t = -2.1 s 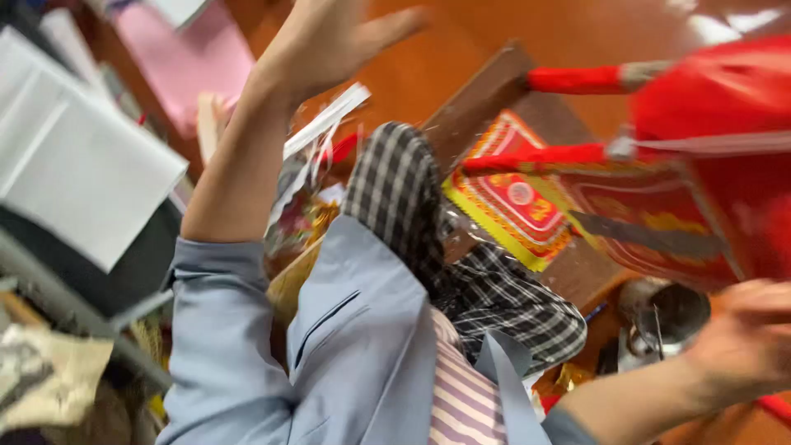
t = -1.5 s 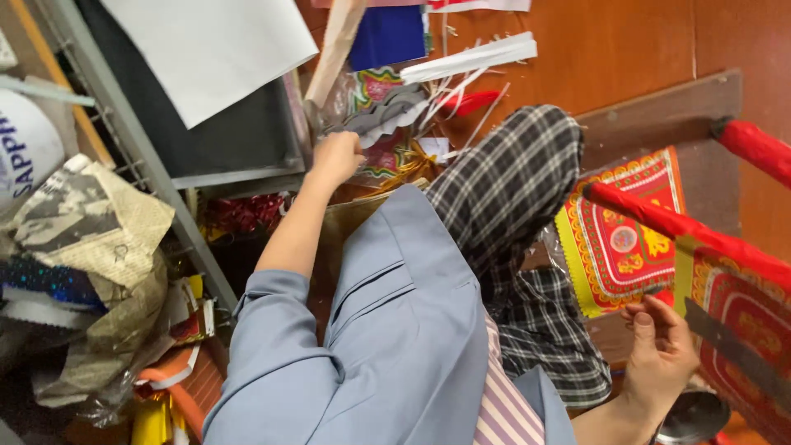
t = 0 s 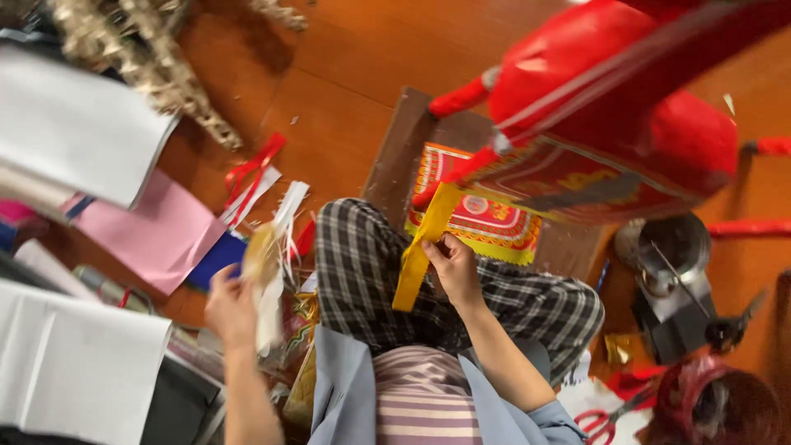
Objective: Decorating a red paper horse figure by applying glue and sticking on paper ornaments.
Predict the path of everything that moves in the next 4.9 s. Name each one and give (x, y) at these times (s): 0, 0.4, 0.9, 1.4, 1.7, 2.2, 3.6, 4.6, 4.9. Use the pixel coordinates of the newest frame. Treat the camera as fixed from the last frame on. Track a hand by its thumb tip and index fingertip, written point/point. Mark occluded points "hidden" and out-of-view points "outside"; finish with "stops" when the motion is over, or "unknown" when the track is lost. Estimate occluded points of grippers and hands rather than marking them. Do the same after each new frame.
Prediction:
yellow serrated paper mane strip: (424, 247) (467, 259) (467, 249) (441, 235) stops
white and yellow cut paper strip: (263, 284) (222, 291) stops
dark glue stick with white tip: hidden hidden hidden hidden (635, 261) hidden (469, 251) (482, 259) (460, 234)
left hand: (253, 286)/(231, 269) (414, 271)/(405, 245) (455, 264)/(452, 266) (443, 258)/(440, 249) (446, 255)/(440, 244) (444, 254)/(440, 239) (444, 256)/(438, 246) (448, 253)/(443, 247) (446, 243)/(442, 250)
right hand: (423, 240)/(430, 253) (467, 254)/(473, 263) (627, 246)/(644, 254) (627, 294)/(637, 283) (621, 287)/(615, 279) (553, 315)/(552, 299) (480, 280)/(478, 265) (488, 307)/(486, 291) (469, 274)/(468, 252)

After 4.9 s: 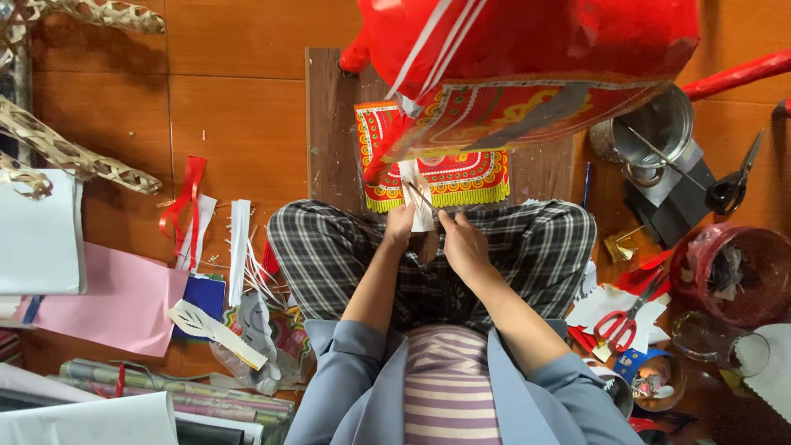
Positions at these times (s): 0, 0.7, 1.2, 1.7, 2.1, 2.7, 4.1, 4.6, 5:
yellow serrated paper mane strip: (415, 194) (419, 196) (419, 191) (418, 195) (415, 199) (445, 220) hidden hidden hidden
dark glue stick with white tip: (424, 198) (433, 186) (430, 219) (532, 190) (631, 162) stops
left hand: (420, 202)/(420, 209) (422, 205)/(423, 204) (405, 185)/(421, 188) (424, 212)/(429, 199) (426, 239)/(422, 235) (389, 197)/(409, 197) unknown
right hand: (449, 233)/(442, 210) (452, 207)/(443, 190) (467, 264)/(453, 240) (607, 251)/(599, 232) (483, 225)/(475, 217) (465, 233)/(461, 220) unknown

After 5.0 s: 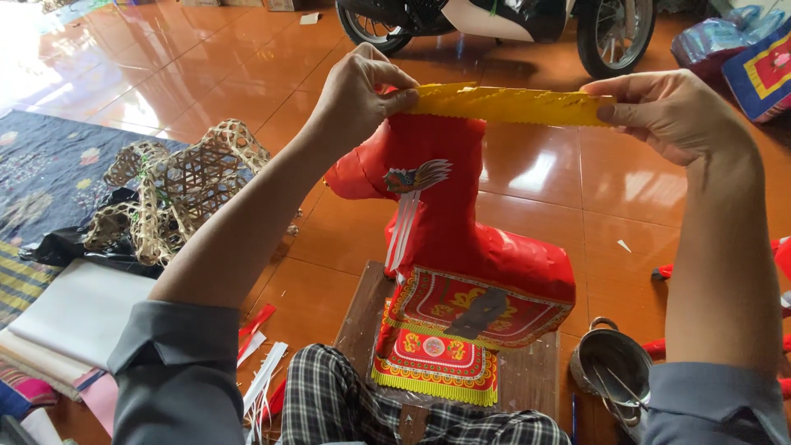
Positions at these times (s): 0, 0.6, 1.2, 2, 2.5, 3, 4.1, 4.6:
yellow serrated paper mane strip: (507, 105) (500, 115) (475, 124) (462, 124) (458, 123) (452, 123) (461, 121) (498, 100)
left hand: (417, 95)/(419, 88) (419, 100)/(424, 94) (413, 101)/(414, 92) (409, 101)/(414, 94) (408, 100)/(412, 93) (407, 100)/(411, 94) (407, 102)/(407, 99) (418, 95)/(424, 59)
right hand: (602, 108)/(588, 88) (586, 134)/(579, 117) (535, 174)/(533, 167) (488, 197)/(488, 183) (473, 201)/(470, 187) (474, 198)/(468, 192) (475, 199)/(486, 179) (479, 203)/(485, 188)

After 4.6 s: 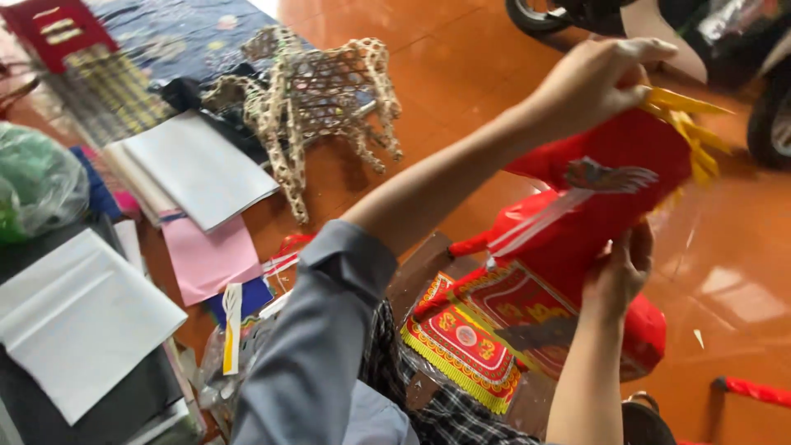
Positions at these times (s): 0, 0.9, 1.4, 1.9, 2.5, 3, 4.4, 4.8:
red paper horse figure: (575, 241) (575, 241) (575, 241) (579, 251) (557, 278) (556, 283) (549, 280) (545, 283)
yellow serrated paper mane strip: (690, 130) hidden hidden hidden (627, 234) stops
dark glue stick with white tip: hidden hidden hidden hidden hidden hidden (620, 444) (720, 340)
left hand: (640, 87)/(679, 51) (432, 313)/(426, 283) (440, 327)/(442, 312) (432, 297)/(435, 300) (426, 301)/(422, 281) (433, 311)/(423, 299) (422, 301)/(421, 291) (427, 310)/(424, 300)
right hand: (624, 227)/(638, 214) (472, 366)/(473, 363) (449, 259)/(478, 252) (491, 246)/(520, 248) (545, 329)/(557, 333) (559, 344)/(582, 339) outside (657, 396)/(666, 383)

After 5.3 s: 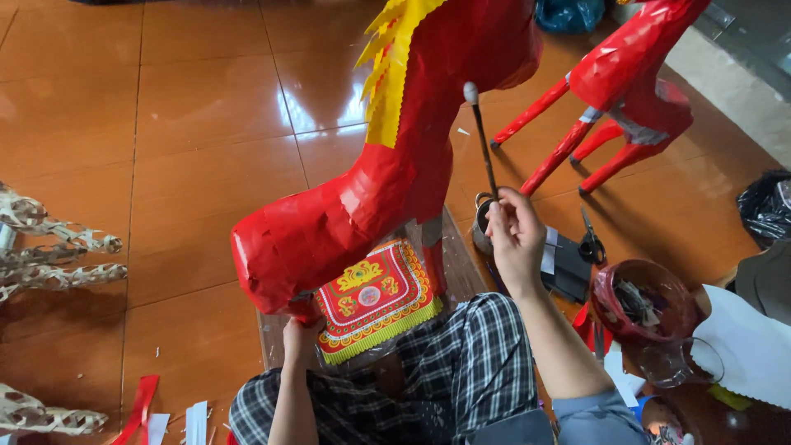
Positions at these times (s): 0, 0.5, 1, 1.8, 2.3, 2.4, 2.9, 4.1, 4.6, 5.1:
red paper horse figure: (371, 204) (372, 207) (383, 194) (378, 197) (373, 203) (372, 199) (370, 206) stops
dark glue stick with white tip: (483, 146) (473, 141) (324, 296) (323, 303) (361, 281) (387, 268) (430, 246) (468, 222) (515, 247) hidden
left hand: (323, 320)/(313, 318) (326, 321)/(310, 318) (330, 324)/(315, 320) (327, 324)/(314, 319) (329, 325)/(315, 321) (328, 325)/(315, 322) (329, 325)/(316, 322) (331, 322)/(314, 319) (354, 341)/(347, 340) (365, 362)/(355, 324)
right hand: (494, 206)/(496, 195) (482, 187)/(485, 182) (345, 317)/(345, 318) (357, 326)/(351, 325) (396, 307)/(393, 306) (407, 302)/(405, 300) (415, 277)/(420, 277) (486, 245)/(482, 242) (528, 245)/(528, 248) (523, 258)/(518, 254)

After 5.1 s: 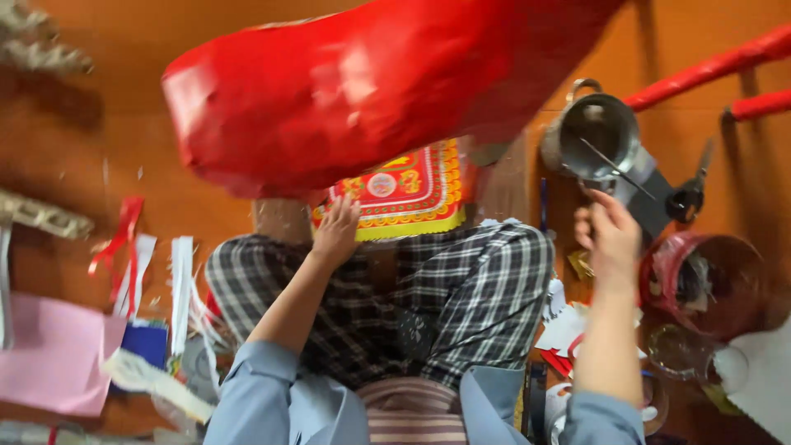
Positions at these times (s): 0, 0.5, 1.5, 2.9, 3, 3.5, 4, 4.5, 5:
white fringed paper strip: (182, 293) (182, 293) (182, 293) (182, 293) (182, 293) (192, 287) (128, 293) (412, 279) (752, 347)
left hand: (360, 244)/(359, 203) (354, 233)/(357, 208) (346, 233)/(354, 207) (173, 294)/(179, 289) (183, 275)/(181, 273) (191, 246)/(190, 251) (87, 268)/(80, 259) (412, 276)/(415, 266) unknown
right hand: (593, 206)/(590, 196) (418, 222)/(413, 208) (419, 275)/(409, 261) (523, 200)/(524, 199) (507, 207)/(512, 210) (507, 194)/(506, 215) (494, 215)/(494, 211) (415, 295)/(421, 288) unknown

